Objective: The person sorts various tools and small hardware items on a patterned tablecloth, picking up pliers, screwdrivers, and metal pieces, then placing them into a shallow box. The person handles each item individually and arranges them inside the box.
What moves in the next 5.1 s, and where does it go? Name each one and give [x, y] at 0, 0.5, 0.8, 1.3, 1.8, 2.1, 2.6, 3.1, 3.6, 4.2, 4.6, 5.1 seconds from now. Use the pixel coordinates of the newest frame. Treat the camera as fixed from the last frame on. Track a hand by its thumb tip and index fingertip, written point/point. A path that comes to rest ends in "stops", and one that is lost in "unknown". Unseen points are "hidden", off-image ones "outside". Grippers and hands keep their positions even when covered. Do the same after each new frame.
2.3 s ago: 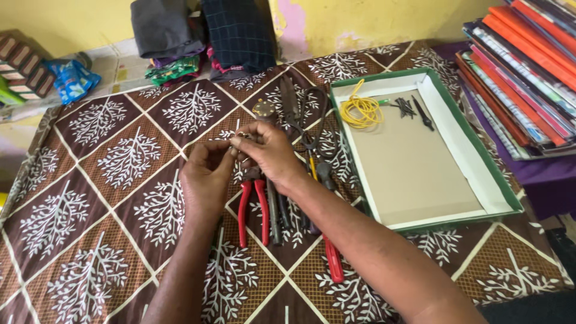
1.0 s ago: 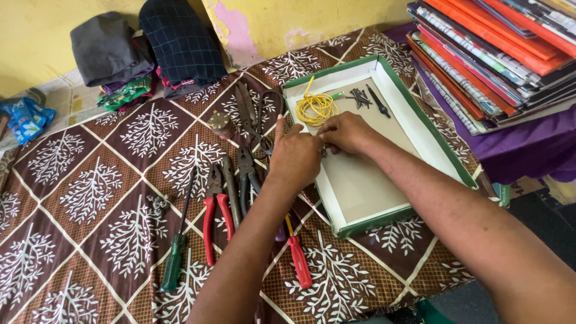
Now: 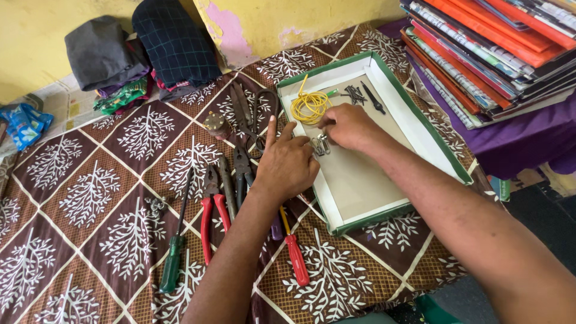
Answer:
small metal nut: hidden hidden hidden hidden hidden hidden hidden hidden hidden hidden [155, 201] [155, 188]
left hand: [311, 159]/[308, 152] [313, 158]/[311, 146] [256, 166]/[255, 150] [128, 208]/[130, 200] [116, 229]/[116, 219] [111, 228]/[117, 221] [137, 217]/[140, 203] [143, 212]/[144, 203] [143, 215]/[147, 204] [138, 212]/[141, 207] [132, 212]/[131, 204] [140, 200]/[134, 193]
right hand: [326, 132]/[321, 128] [333, 131]/[325, 125] [303, 119]/[300, 111] [182, 187]/[177, 180] [151, 215]/[143, 206] [164, 212]/[150, 206] [164, 209]/[145, 201] [180, 201]/[158, 198] [182, 188]/[172, 182] [161, 208]/[157, 202] [155, 202]/[157, 196] [142, 183]/[141, 183]

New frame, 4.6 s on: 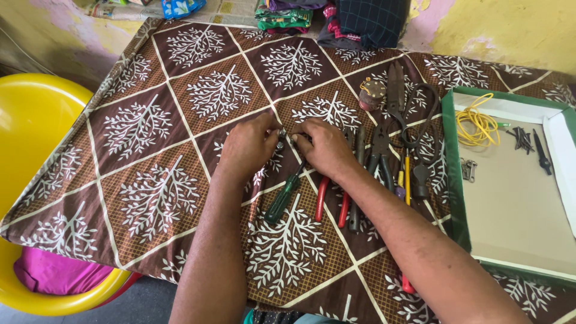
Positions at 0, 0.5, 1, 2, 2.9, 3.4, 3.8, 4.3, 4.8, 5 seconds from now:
small metal nut: hidden [292, 129] [400, 158] hidden [465, 192] stops
small metal nut: [284, 134] [304, 125] [474, 139] [478, 198] stops
left hand: [274, 135]/[274, 127] [292, 130]/[288, 120] [417, 164]/[414, 155] [481, 195]/[478, 196] [466, 177]/[470, 174] [291, 127]/[288, 119] [272, 132]/[275, 125] [273, 134]/[277, 126] [279, 139]/[281, 130] [278, 130]/[278, 126]
right hand: [294, 138]/[297, 132] [313, 117]/[306, 115] [490, 140]/[488, 135] [495, 207]/[493, 194] [512, 191]/[506, 178] [376, 166]/[372, 156] [297, 145]/[293, 141] [282, 151]/[285, 141] [297, 139]/[296, 134] [302, 136]/[299, 132]

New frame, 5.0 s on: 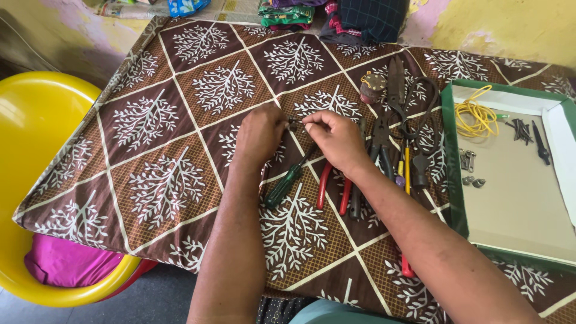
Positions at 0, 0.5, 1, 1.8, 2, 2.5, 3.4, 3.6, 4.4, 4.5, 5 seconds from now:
small metal bolt: [298, 121] [325, 117] [339, 124] [456, 148] [512, 161] [506, 181] [510, 203] [506, 206] [487, 200] [485, 202] [473, 190]
small metal nut: [291, 126] [321, 113] [333, 121] [407, 156] hidden hidden hidden hidden hidden hidden [472, 190]
left hand: [285, 123]/[285, 119] [323, 112]/[327, 107] [335, 119]/[338, 114] [408, 161]/[407, 150] [464, 178]/[464, 167] [489, 195]/[484, 199] [469, 187]/[472, 189] [468, 187]/[470, 188] [474, 185]/[473, 184] [475, 184]/[476, 182] [463, 180]/[460, 181]
right hand: [309, 128]/[306, 124] [328, 120]/[329, 121] [339, 124]/[337, 121] [472, 140]/[466, 133] [520, 156]/[508, 145] [510, 185]/[505, 178] [515, 207]/[508, 197] [510, 215]/[505, 203] [494, 203]/[498, 186] [492, 208]/[501, 177] [482, 193]/[478, 179]

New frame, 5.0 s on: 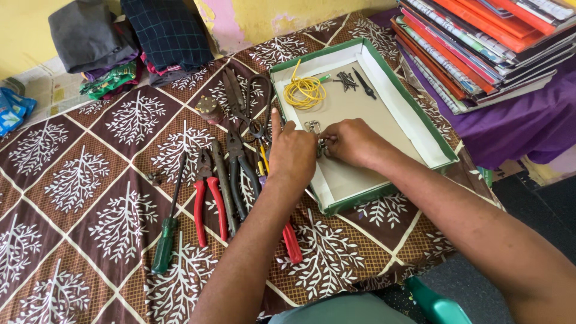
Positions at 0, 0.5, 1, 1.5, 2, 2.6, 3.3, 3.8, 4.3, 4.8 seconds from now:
dark metal nut: hidden hidden hidden hidden hidden hidden [152, 171] [162, 156] [174, 159] [303, 122]
dark metal nut: [155, 179] [155, 179] [155, 179] hidden hidden hidden [140, 179] [138, 177] [144, 168] [212, 164]
left hand: [304, 148]/[306, 149] [303, 148]/[303, 148] [304, 147]/[304, 148] [302, 147]/[302, 133] [149, 165]/[145, 154] [126, 185]/[132, 175] [132, 184]/[136, 177] [135, 183]/[133, 175] [145, 173]/[140, 166] [214, 168]/[212, 159]
right hand: [329, 148]/[323, 138] [329, 145]/[321, 139] [330, 146]/[320, 138] [332, 147]/[324, 124] [235, 164]/[228, 150] [151, 189]/[156, 182] [157, 178]/[152, 164] [163, 162]/[160, 154] [176, 167]/[171, 157] [302, 130]/[299, 118]

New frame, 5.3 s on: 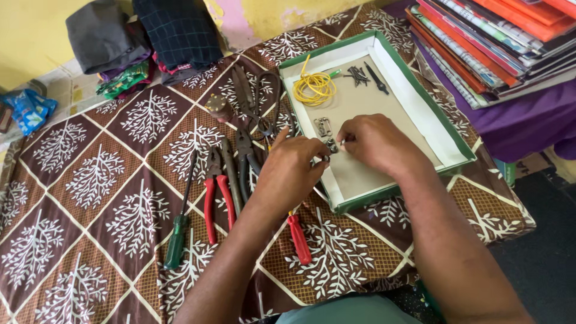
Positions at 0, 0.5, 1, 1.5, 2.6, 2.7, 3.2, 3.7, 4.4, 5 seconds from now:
left hand: [326, 165]/[324, 155] [327, 164]/[328, 158] [332, 163]/[329, 157] [331, 158]/[330, 155] [321, 152]/[323, 146] [321, 152]/[321, 148] [319, 153]/[321, 152] [321, 148]/[320, 137] [322, 151]/[320, 124] [324, 151]/[322, 127]
right hand: [347, 146]/[342, 139] [349, 157]/[347, 148] [349, 153]/[347, 148] [343, 154]/[344, 148] [346, 150]/[337, 133] [346, 151]/[335, 132] [342, 154]/[333, 137] [350, 133]/[338, 117] [351, 138]/[332, 117] [347, 137]/[328, 116]

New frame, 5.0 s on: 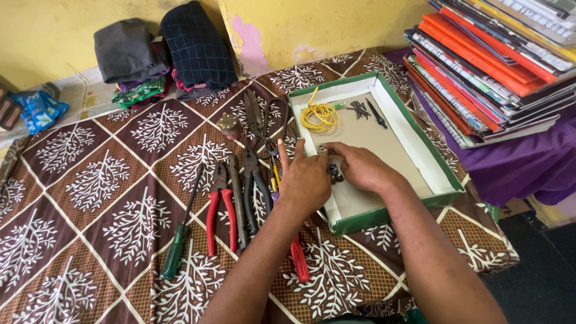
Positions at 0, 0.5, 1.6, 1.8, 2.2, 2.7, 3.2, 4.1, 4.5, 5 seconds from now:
small round motor with yellow wire: [229, 124] [229, 124] [229, 124] [229, 124] [229, 124] [229, 124] [229, 124] [217, 125] [216, 127] [192, 150]
left hand: [323, 175]/[323, 153] [312, 154]/[311, 152] [312, 149]/[308, 147] [307, 156]/[308, 156] [312, 169]/[311, 165] [192, 172]/[189, 173] [194, 195]/[184, 194] [198, 176]/[196, 160] [194, 171]/[190, 154] [191, 164]/[176, 143]
right hand: [345, 164]/[328, 144] [336, 152]/[332, 141] [329, 148]/[324, 141] [336, 153]/[330, 141] [340, 169]/[332, 157] [269, 181]/[257, 171] [210, 219]/[203, 209] [214, 138]/[215, 114] [211, 134]/[212, 122] [183, 154]/[184, 137]

